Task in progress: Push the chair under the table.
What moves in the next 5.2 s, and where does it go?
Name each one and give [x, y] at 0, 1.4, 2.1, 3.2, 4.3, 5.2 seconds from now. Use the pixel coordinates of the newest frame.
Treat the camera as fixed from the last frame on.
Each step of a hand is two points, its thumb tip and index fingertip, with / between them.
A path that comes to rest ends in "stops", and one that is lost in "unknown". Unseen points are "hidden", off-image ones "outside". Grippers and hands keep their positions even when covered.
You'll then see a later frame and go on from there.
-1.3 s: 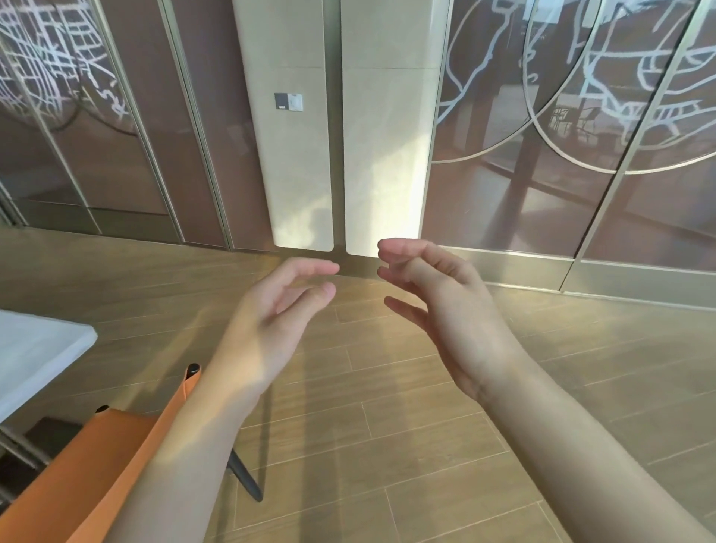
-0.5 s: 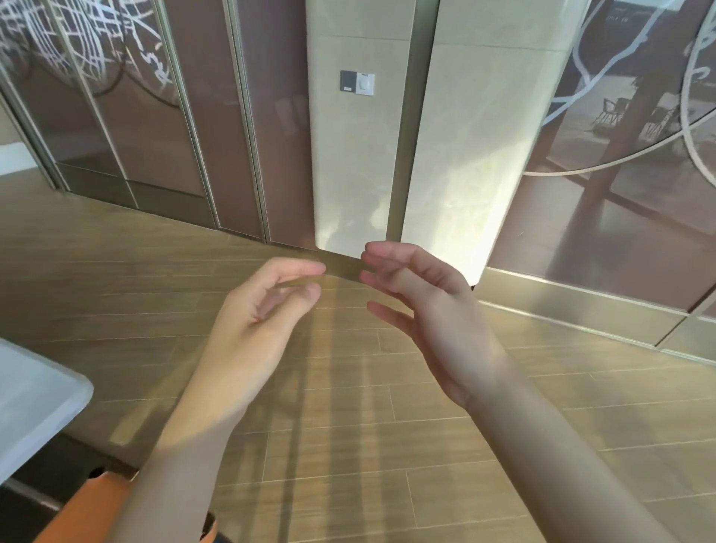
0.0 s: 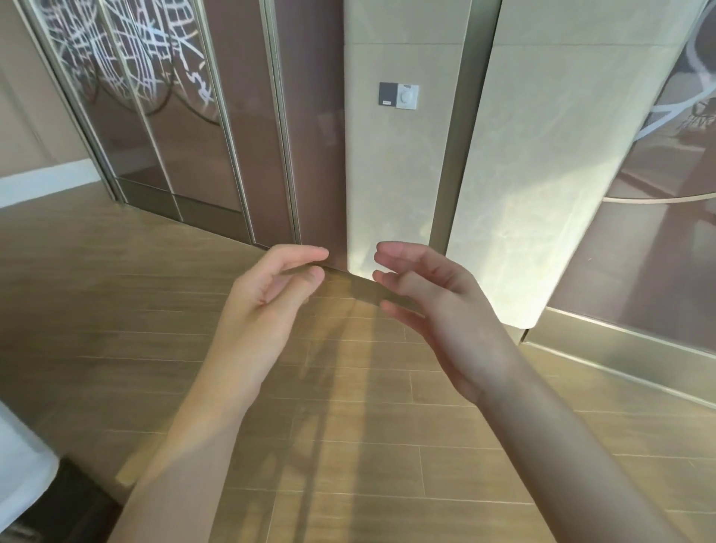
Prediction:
left hand: [318, 269]/[336, 251] [155, 146]/[160, 141] [68, 142]/[74, 137] outside outside outside
right hand: [387, 277]/[375, 248] [176, 145]/[166, 137] [91, 137]/[79, 131] outside outside outside

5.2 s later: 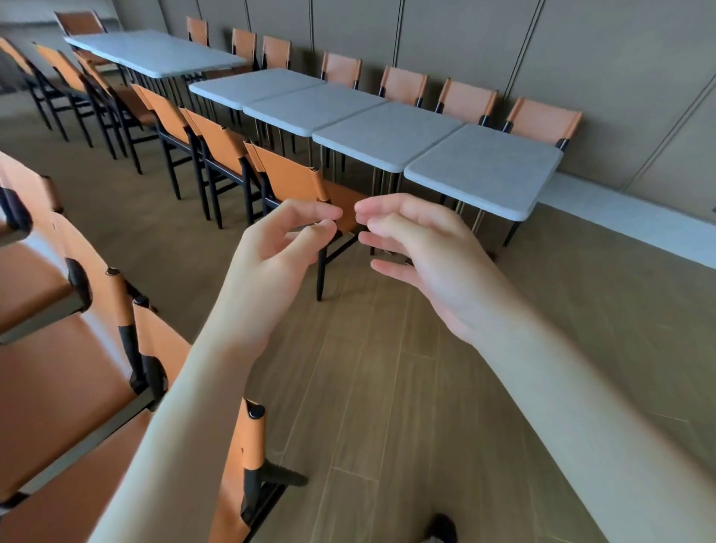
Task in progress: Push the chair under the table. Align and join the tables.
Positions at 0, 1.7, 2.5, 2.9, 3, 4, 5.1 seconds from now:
left hand: [325, 220]/[346, 210] outside outside outside outside outside outside
right hand: [373, 219]/[353, 210] [9, 73]/outside outside outside outside outside outside

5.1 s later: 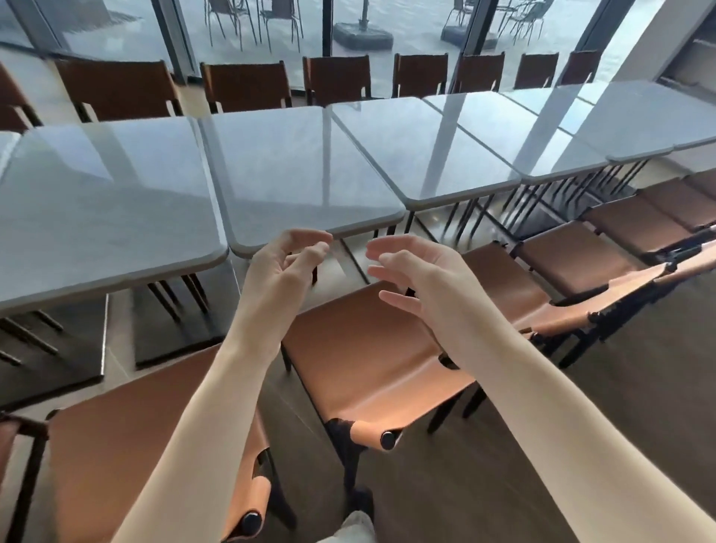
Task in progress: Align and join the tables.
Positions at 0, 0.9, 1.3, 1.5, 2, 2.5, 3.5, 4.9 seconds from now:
grey marble-top table: [296, 168] [296, 168] [296, 168] [296, 168] [266, 201] [283, 185] [307, 178] [306, 179]
left hand: [327, 241]/[339, 237] [230, 223]/[216, 219] [216, 254]/[194, 258] [214, 259]/[194, 268] [223, 236]/[198, 261] [256, 232]/[232, 228] [310, 247]/[294, 215] [311, 247]/[293, 215]
right hand: [381, 256]/[366, 246] [291, 169]/[278, 165] [264, 210]/[250, 201] [265, 238]/[249, 230] [267, 241]/[257, 240] [308, 247]/[301, 231] [313, 244]/[316, 209] [312, 244]/[316, 211]

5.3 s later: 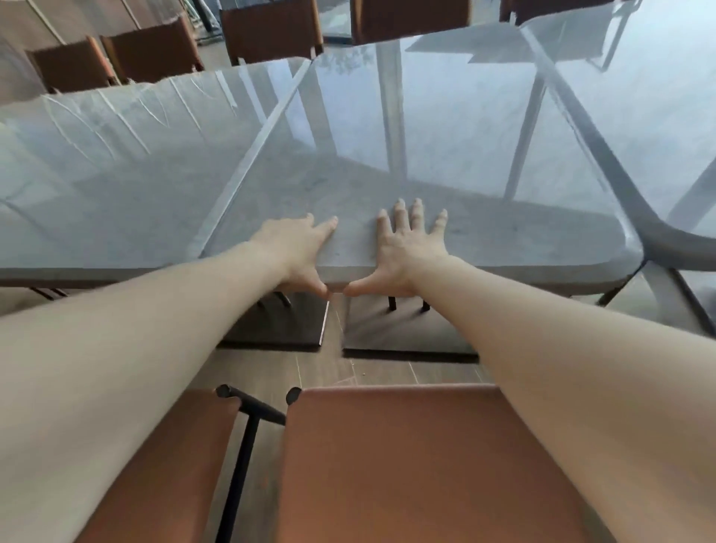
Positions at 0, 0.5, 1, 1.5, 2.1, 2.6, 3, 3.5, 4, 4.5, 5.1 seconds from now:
grey marble-top table: [420, 146] [390, 134] stops
grey marble-top table: [654, 112] [654, 112] [654, 112] [654, 112] [654, 112] [654, 112] [654, 112] [654, 112] [707, 130] outside outside

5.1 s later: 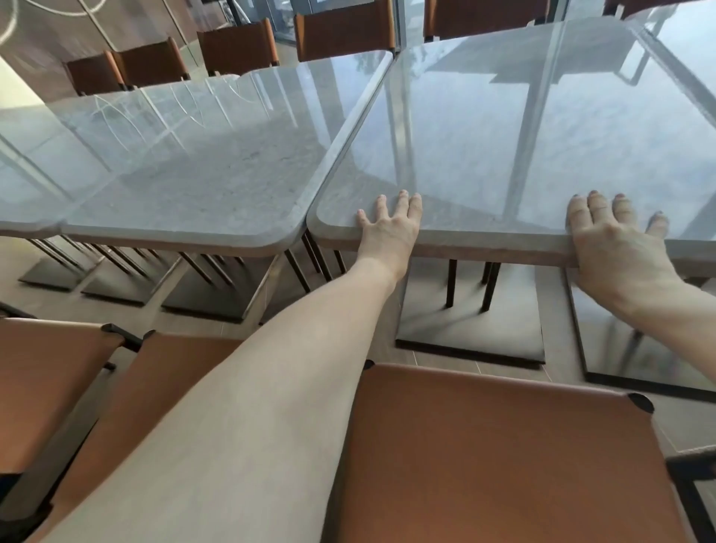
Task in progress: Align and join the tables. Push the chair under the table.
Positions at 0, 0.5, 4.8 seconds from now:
grey marble-top table: [526, 146] [530, 144] [517, 159]
left hand: [379, 246]/[412, 189] [379, 257]/[409, 196] [316, 211]/[261, 257]
right hand: [598, 261]/[588, 203] [614, 264]/[595, 211] [507, 281]/[532, 199]

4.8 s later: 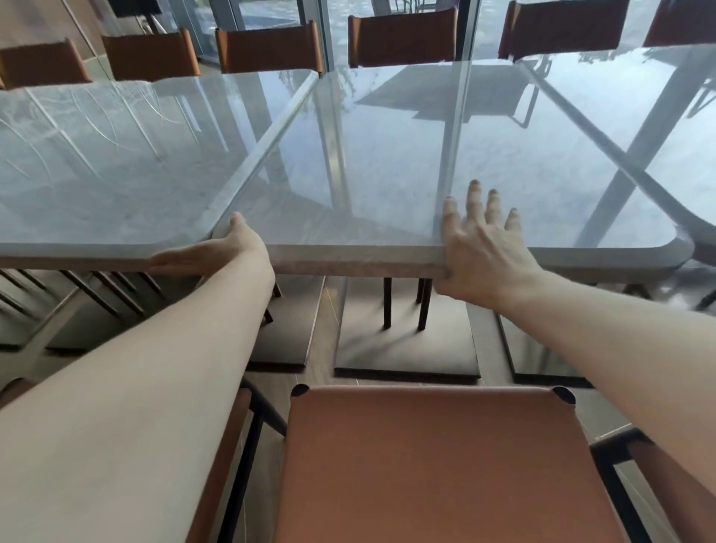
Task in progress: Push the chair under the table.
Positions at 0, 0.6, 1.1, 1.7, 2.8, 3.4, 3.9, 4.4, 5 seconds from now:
grey marble-top table: [436, 162] [437, 156] [442, 131] outside hidden hidden hidden hidden hidden
left hand: [232, 216]/[163, 271] [248, 215]/[237, 244] [247, 231]/[223, 220] outside unknown
right hand: [436, 282]/[453, 200] [486, 259]/[473, 207] [483, 268]/[474, 208] unknown

